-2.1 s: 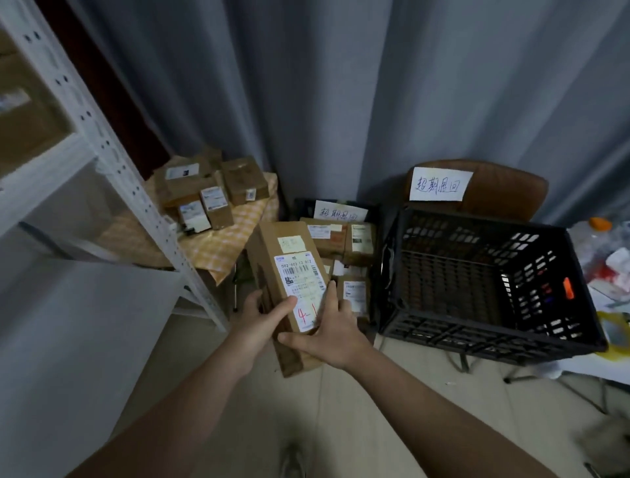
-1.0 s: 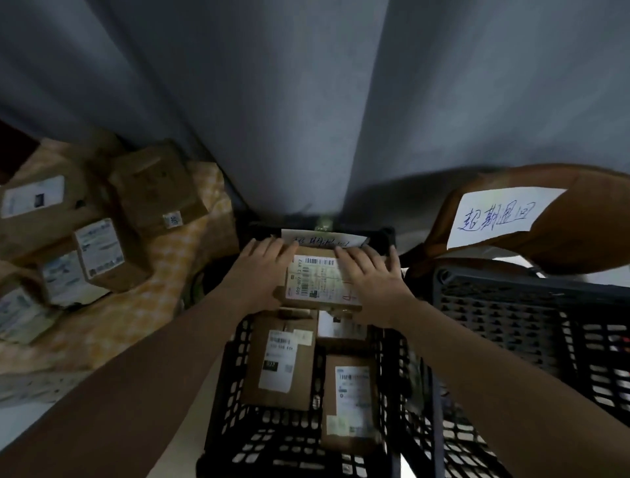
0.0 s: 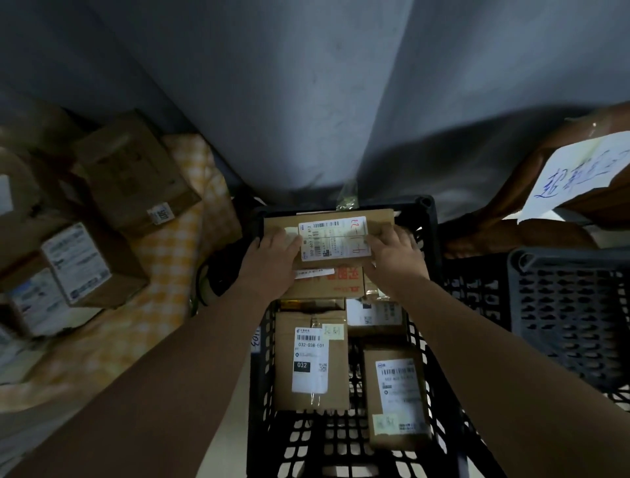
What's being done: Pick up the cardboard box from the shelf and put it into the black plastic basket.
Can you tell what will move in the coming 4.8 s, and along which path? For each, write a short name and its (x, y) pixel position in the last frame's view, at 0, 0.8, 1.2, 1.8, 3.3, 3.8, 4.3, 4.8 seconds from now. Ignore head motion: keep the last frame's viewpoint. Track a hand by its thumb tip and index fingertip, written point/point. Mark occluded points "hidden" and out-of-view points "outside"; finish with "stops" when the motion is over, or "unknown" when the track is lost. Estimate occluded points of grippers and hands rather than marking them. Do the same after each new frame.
long cardboard box with red handwriting: (330, 239) (360, 287) (360, 287) hidden hidden hidden hidden hidden
left hand: (298, 265)/(299, 228) outside unknown
right hand: (362, 257)/(368, 234) outside unknown

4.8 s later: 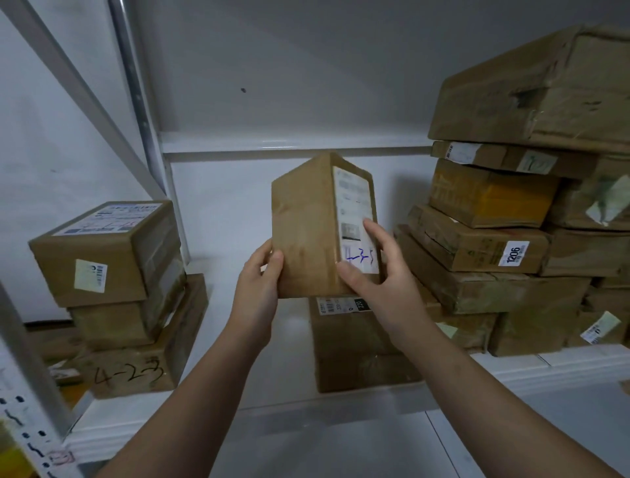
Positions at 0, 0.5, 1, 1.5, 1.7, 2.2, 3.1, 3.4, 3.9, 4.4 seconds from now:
small cardboard box marked 4-3-5: (325, 227) (317, 237) (286, 256) (232, 329) (225, 325) (205, 308) (215, 318) stops
wide cardboard box with 220 label: (359, 343) (359, 343) (359, 343) (359, 343) (359, 343) (359, 343) (356, 323) (339, 352) (326, 414) (276, 412)
left hand: (280, 249)/(286, 236) (304, 255)/(290, 226) (272, 263)/(263, 247) (219, 364)/(232, 320) (205, 354)/(214, 323) (189, 359)/(196, 311) (367, 425)/(366, 350) (333, 438)/(343, 381) outside/(310, 457) outside/(129, 455)
right hand: (335, 264)/(363, 217) (350, 256)/(356, 233) (312, 287)/(318, 252) (245, 336)/(249, 307) (235, 343)/(241, 302) (215, 324)/(225, 285) (404, 380)/(396, 349) (399, 384)/(397, 360) (355, 436)/(351, 440) outside/(345, 429)

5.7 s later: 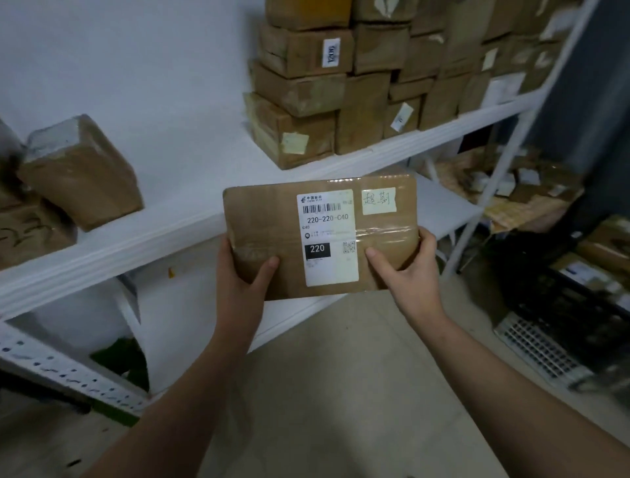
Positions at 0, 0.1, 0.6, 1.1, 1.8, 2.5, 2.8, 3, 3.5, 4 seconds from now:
wide cardboard box with 220 label: (322, 237) (364, 238) outside outside outside (612, 261) (596, 263) (591, 265) (589, 266) (582, 272)
left hand: (276, 255)/(241, 227) (316, 251)/(279, 224) (568, 250)/(532, 224) (629, 234)/(619, 223) outside (600, 246)/(582, 248) (579, 261)/(579, 246) (563, 268)/(570, 259) stops
right hand: (369, 251)/(406, 227) (410, 252)/(448, 231) outside outside outside (626, 265)/outside (610, 266)/(624, 267) (608, 265)/(618, 278) (606, 270)/(613, 277) (600, 274)/(607, 283)

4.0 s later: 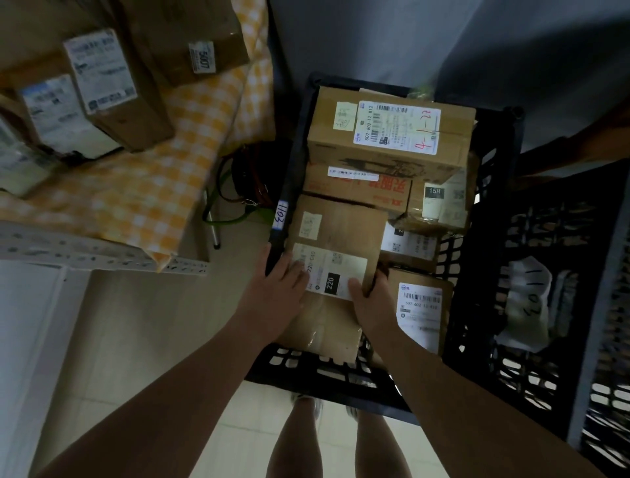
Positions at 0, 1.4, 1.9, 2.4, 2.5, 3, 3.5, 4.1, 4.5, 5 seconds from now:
wide cardboard box with 220 label: (328, 276) (355, 337) stops

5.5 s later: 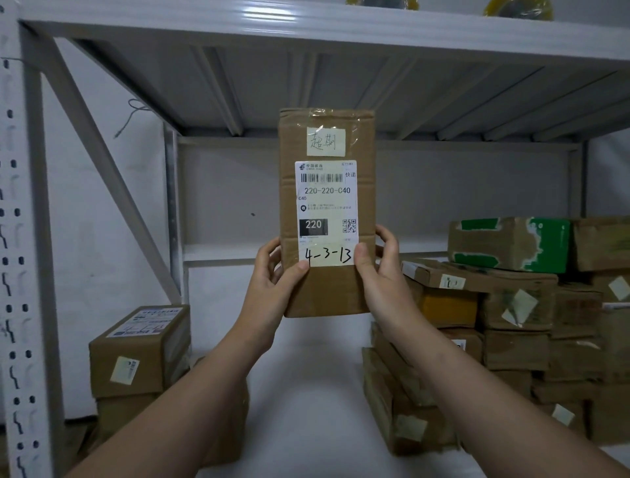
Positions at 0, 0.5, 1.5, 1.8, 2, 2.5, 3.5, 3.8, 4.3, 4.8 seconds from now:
long cardboard box marked 4-3-13: (328, 212) (334, 283) outside hidden outside outside hidden hidden hidden hidden
left hand: (305, 260)/(292, 237) (312, 302)/(298, 299) outside outside outside outside unknown
right hand: (357, 238)/(372, 222) (374, 292)/(382, 286) unknown

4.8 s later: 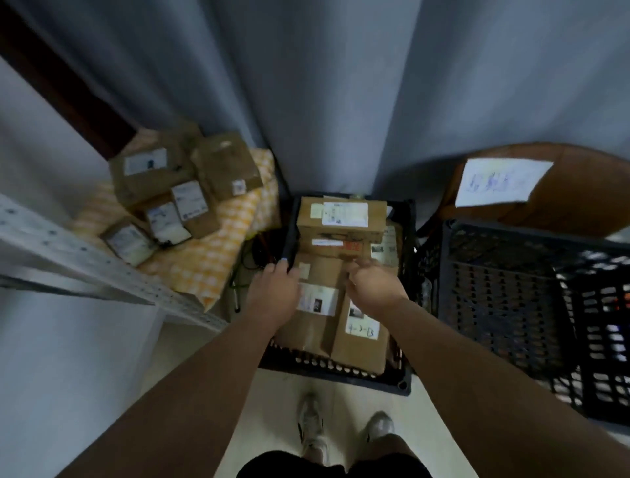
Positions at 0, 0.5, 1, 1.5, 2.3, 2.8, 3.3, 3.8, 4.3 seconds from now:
left hand: (298, 278)/(296, 265) (136, 307)/(106, 271) unknown
right hand: (349, 276)/(346, 268) (236, 236)/(233, 213) unknown

